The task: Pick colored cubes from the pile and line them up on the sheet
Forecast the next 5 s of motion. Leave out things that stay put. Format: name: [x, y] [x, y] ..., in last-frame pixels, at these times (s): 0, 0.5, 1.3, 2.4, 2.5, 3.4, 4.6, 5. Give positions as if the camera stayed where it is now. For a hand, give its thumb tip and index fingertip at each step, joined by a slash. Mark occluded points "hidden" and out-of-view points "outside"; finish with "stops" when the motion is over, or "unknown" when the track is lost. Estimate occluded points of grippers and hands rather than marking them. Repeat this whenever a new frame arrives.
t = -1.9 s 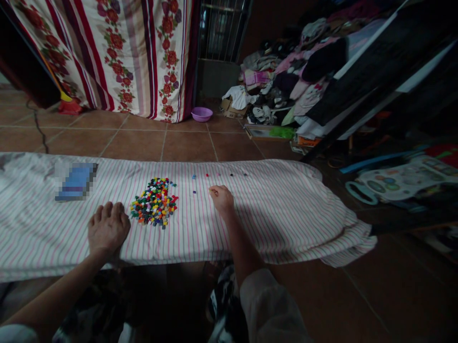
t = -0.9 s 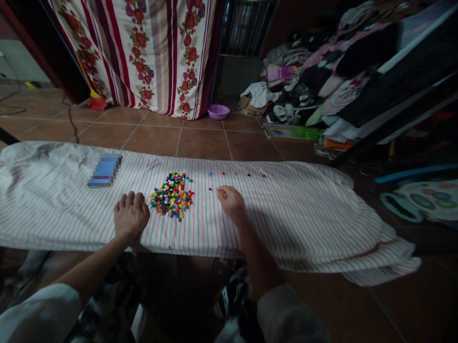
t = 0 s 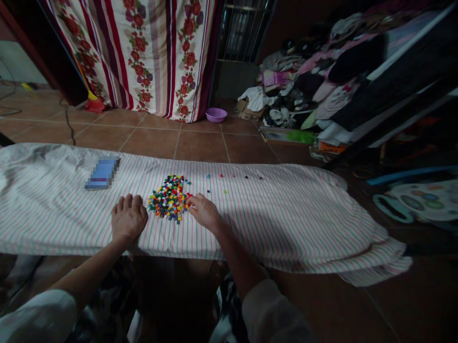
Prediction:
yellow cube: hidden [187, 206] [206, 195] [241, 192] stops
right hand: [190, 208]/[186, 205] [189, 208]/[186, 207] [207, 199]/[206, 197] [243, 193]/[241, 192] [242, 193]/[240, 193] [243, 194]/[241, 193] [185, 213]/[181, 213] [181, 213]/[180, 213]

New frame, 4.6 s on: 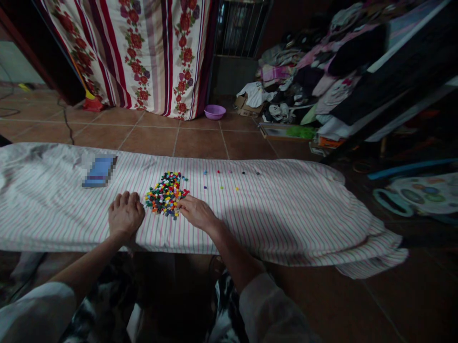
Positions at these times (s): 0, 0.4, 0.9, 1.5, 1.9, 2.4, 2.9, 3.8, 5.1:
light gray cube: hidden hidden hidden [233, 183] [253, 190] stops
right hand: [182, 209]/[177, 209] [178, 209]/[177, 209] [178, 209]/[177, 209] [233, 185]/[230, 185] [253, 190]/[252, 187] [254, 192]/[250, 189] [255, 192]/[250, 190] [198, 199]/[194, 199] [188, 208]/[183, 207]

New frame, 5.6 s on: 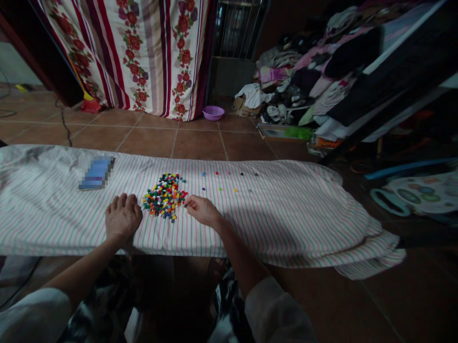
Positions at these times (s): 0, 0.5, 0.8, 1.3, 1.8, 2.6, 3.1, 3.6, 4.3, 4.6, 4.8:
dark gray cube: [184, 206] [187, 203] [190, 203] [231, 185] [262, 177] [258, 176] stops
right hand: [190, 209]/[184, 206] [190, 207]/[187, 204] [191, 206]/[189, 204] [230, 188]/[230, 187] [262, 179]/[261, 178] [260, 180]/[258, 177] [263, 181]/[262, 175] [205, 201]/[203, 199] [174, 216]/[170, 216] stops

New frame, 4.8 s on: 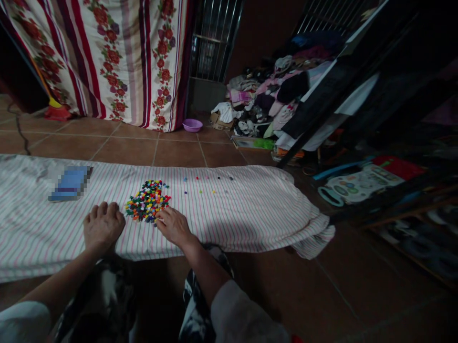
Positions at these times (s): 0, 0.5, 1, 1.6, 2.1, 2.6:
pale pink cube: hidden hidden hidden hidden [162, 218] [169, 205]
right hand: [157, 220]/[157, 219] [156, 220]/[156, 219] [156, 221]/[157, 219] [157, 220]/[157, 220] [164, 219]/[161, 218] [170, 213]/[168, 204]

